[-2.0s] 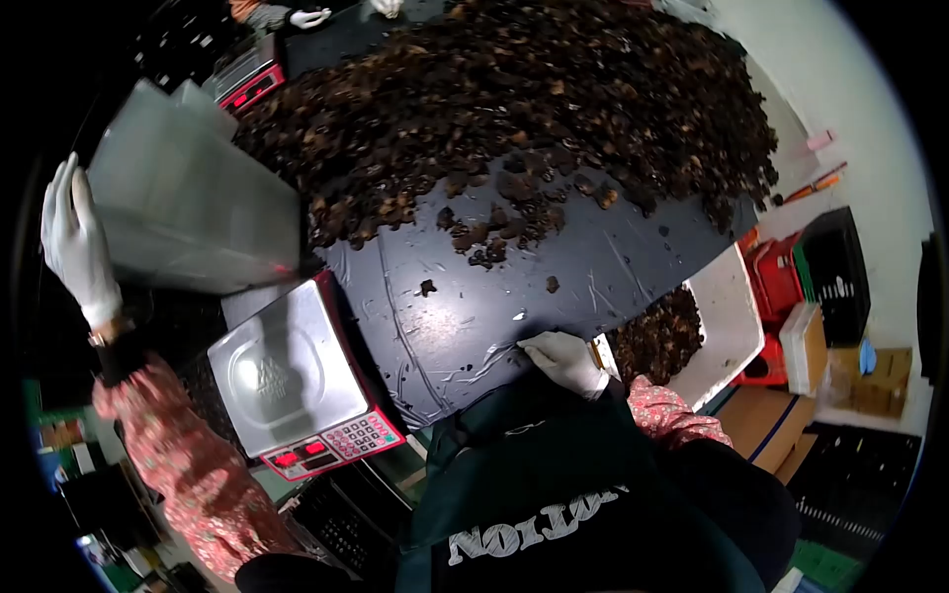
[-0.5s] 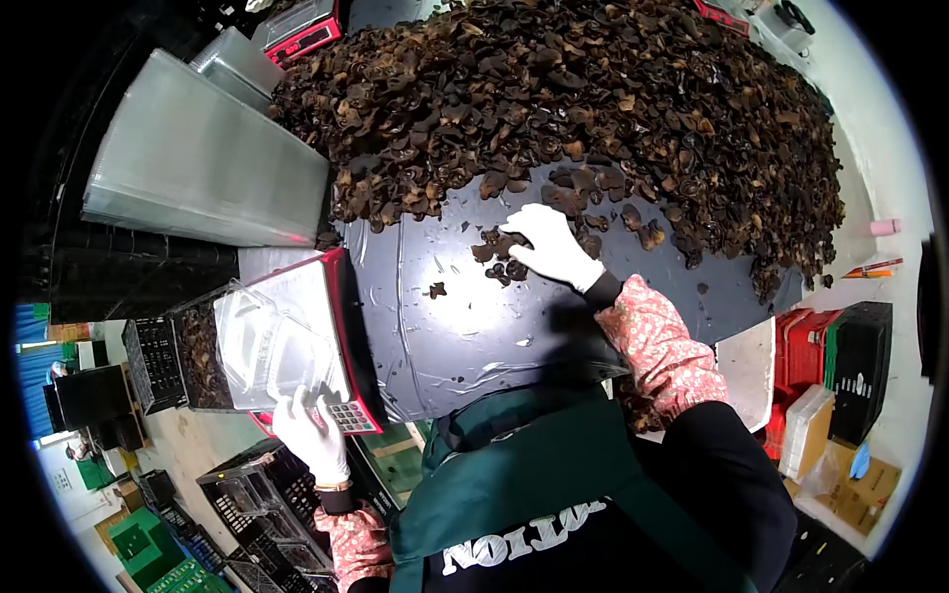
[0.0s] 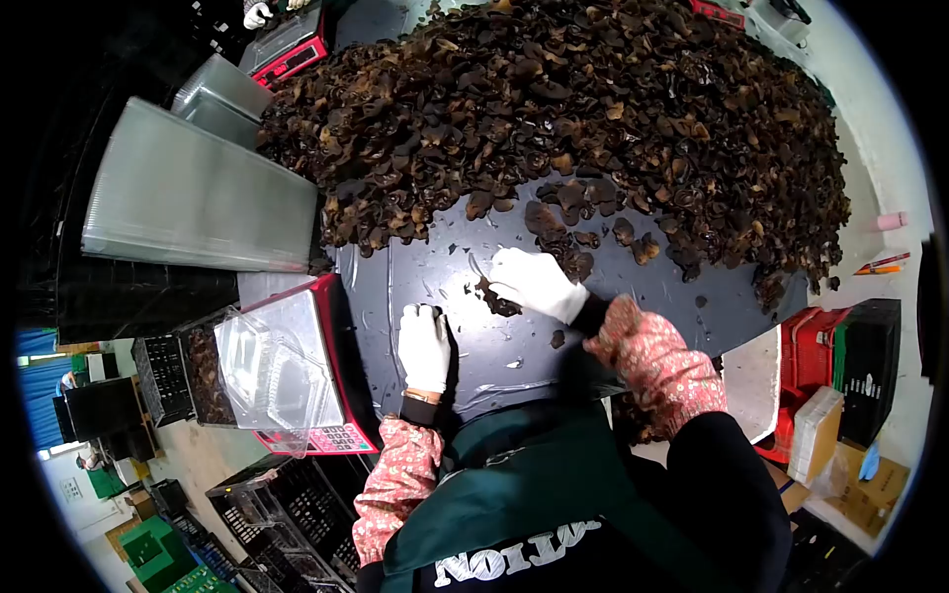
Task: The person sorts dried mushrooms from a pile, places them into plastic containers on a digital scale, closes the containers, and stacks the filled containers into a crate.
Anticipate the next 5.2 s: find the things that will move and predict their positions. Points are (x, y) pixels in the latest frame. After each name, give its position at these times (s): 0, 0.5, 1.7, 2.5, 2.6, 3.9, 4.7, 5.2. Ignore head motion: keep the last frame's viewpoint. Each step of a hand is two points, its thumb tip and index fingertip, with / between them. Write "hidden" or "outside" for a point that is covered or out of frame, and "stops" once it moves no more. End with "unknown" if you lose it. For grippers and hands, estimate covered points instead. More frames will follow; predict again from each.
handful of dried mushrooms: (498, 298) (517, 308) (277, 399) (288, 395) (288, 395) (288, 395) (288, 395) hidden
handful of dried mushrooms: hidden hidden hidden hidden hidden (545, 276) (249, 403) (279, 424)
left hand: (440, 316)/(431, 308) (516, 311)/(505, 281) (278, 406)/(256, 392) (501, 291)/(490, 282) (487, 295)/(484, 293) (528, 279)/(506, 269) (248, 409)/(241, 411) (288, 431)/(239, 413)
right hand: (495, 289)/(494, 281) (618, 269)/(617, 267) (276, 401)/(277, 388) (532, 276)/(548, 227) (526, 264)/(541, 213) (598, 241)/(599, 226) (527, 282)/(525, 272) (256, 395)/(246, 380)

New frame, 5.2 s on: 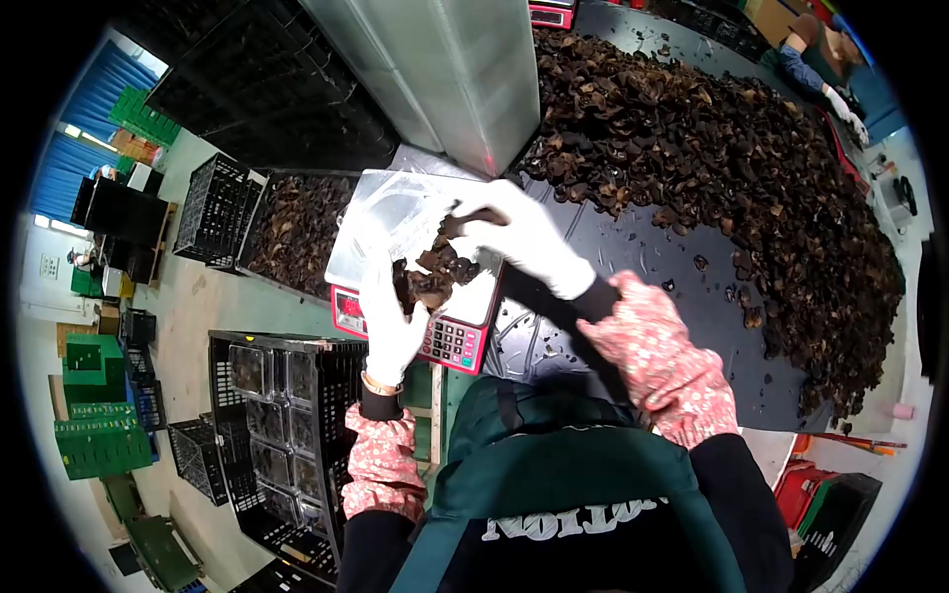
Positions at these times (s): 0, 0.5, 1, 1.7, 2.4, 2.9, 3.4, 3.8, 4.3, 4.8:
handful of dried mushrooms: hidden hidden hidden hidden hidden hidden (741, 337) (700, 329) (414, 276) hidden
left hand: (417, 302)/(385, 250) (421, 295)/(389, 255) (625, 293)/(632, 282) (650, 295)/(653, 290) (632, 292)/(641, 305) (634, 303)/(641, 308) (713, 313)/(708, 294) (672, 318)/(673, 321) (384, 270)/(381, 246) (435, 266)/(411, 240)
right hand: (466, 234)/(461, 215) (498, 266)/(488, 239) (734, 289)/(734, 279) (704, 298)/(703, 290) (745, 297)/(756, 287) (739, 258)/(752, 246) (752, 326)/(743, 321) (713, 311)/(700, 307) (411, 266)/(400, 238) (508, 241)/(506, 227)

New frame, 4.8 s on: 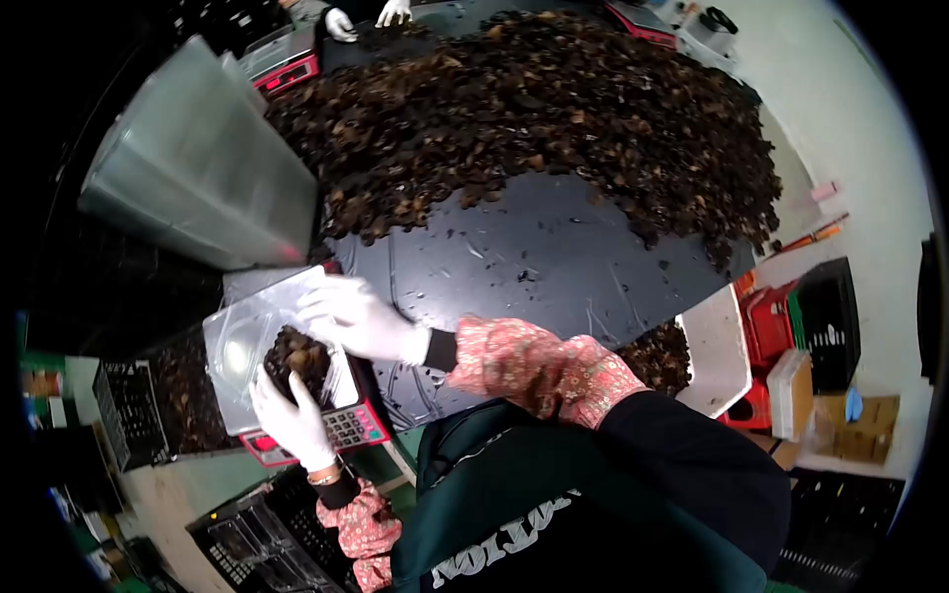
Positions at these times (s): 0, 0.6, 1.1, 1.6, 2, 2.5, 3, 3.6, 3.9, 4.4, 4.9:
clear plastic clamshell container: (276, 353) (276, 353) (276, 353) (276, 353) (276, 353) (276, 353) (278, 363) (294, 377) (296, 387) (268, 577) hidden
left hand: (290, 376)/(260, 367) (477, 365)/(466, 343) (462, 401)/(461, 386) (292, 411)/(249, 402) (291, 402)/(247, 387) (238, 541)/(229, 525) (309, 435)/(294, 428) (291, 443)/(283, 424) (296, 449)/(285, 433) outside (254, 577)/outside
right hand: (314, 330)/(306, 319) (512, 315)/(509, 298) (507, 335)/(507, 323) (300, 380)/(275, 349) (315, 302)/(314, 316) (430, 293)/(424, 277) (232, 300)/(244, 274) (329, 346)/(345, 360) (327, 360)/(338, 372) (342, 580)/(318, 578) (389, 349)/(388, 358)

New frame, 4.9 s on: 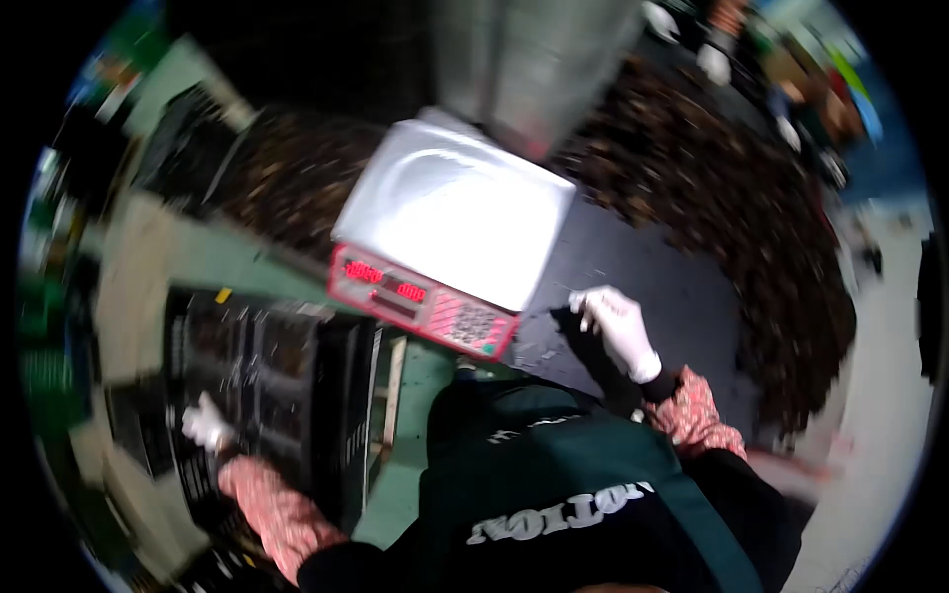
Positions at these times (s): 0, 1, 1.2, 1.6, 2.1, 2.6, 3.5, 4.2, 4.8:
clear plastic clamshell container: hidden hidden outside (489, 56) (473, 208) (496, 208) stops
brown dried mushroom piece: hidden (631, 314) (630, 313) (642, 288) (602, 258) (542, 219) stops
left hand: (200, 387)/(190, 411) outside outside (533, 194)/(541, 180) (496, 293)/(497, 282) (638, 209)/(612, 160) (635, 293)/(647, 268) (608, 276)/(606, 261) (589, 278)/(593, 263)
right hand: (590, 298)/(576, 303) (640, 319)/(643, 304) (639, 320)/(641, 307) (654, 302)/(653, 284) (533, 257)/(534, 223) (653, 112)/(662, 76) (694, 305)/(705, 279) (672, 301)/(671, 286) (623, 301)/(629, 283)

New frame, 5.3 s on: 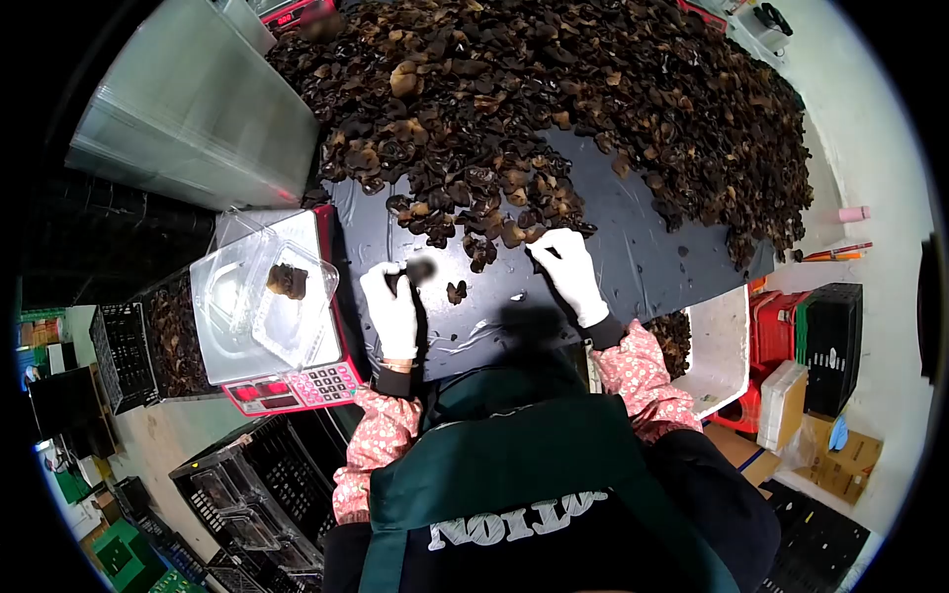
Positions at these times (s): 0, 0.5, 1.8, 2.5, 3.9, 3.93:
handful of dried mushrooms: (406, 277) (427, 272) (272, 324) (269, 328) hidden hidden
handful of dried mushrooms: hidden hidden hidden (421, 221) (300, 297) (282, 308)
left hand: (401, 277)/(393, 271) (431, 269)/(417, 257) (266, 333)/(245, 307) (413, 265)/(402, 230) (255, 356)/(251, 349) (248, 362)/(244, 356)
right hand: (533, 252)/(537, 249) (477, 258)/(469, 246) (267, 306)/(264, 300) (433, 226)/(421, 203) (266, 264)/(261, 265) (250, 279)/(249, 277)

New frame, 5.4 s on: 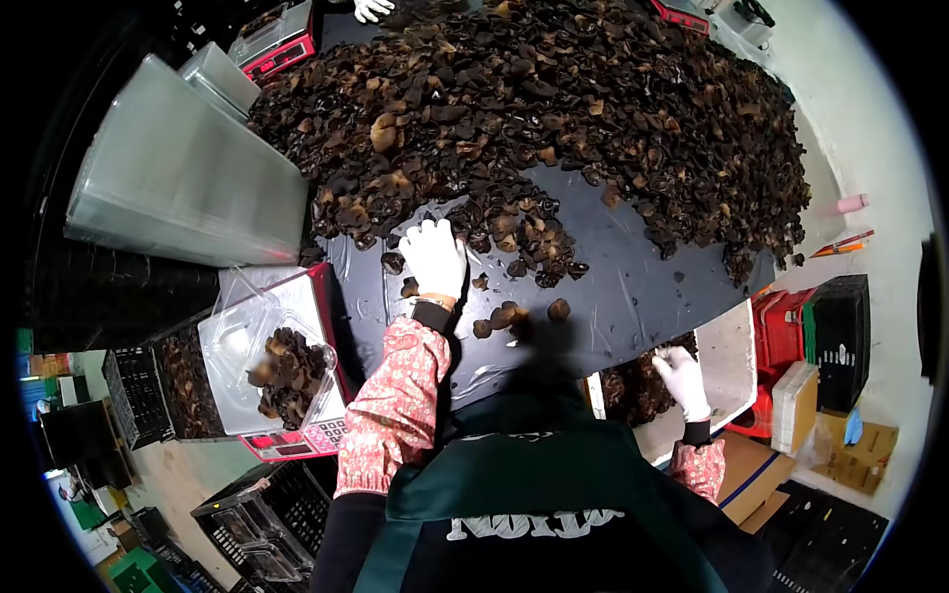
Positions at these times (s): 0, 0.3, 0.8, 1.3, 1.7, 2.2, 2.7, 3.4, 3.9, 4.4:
left hand: (458, 240)/(443, 231) (460, 283)/(454, 280) (451, 304)/(444, 294) (444, 319)/(438, 310) (439, 333)/(429, 310) (503, 289)/(498, 279) (541, 331)/(544, 311) (487, 330)/(489, 317) (501, 235)/(499, 216) (442, 263)/(450, 265)
right hand: (654, 361)/(662, 358) (563, 281)/(557, 270) (431, 237)/(419, 225) (473, 275)/(462, 261) (492, 261)/(489, 252) (665, 372)/(676, 353) (651, 358)/(649, 351) (518, 276)/(509, 246) (626, 243)/(620, 217) (510, 250)/(504, 240)

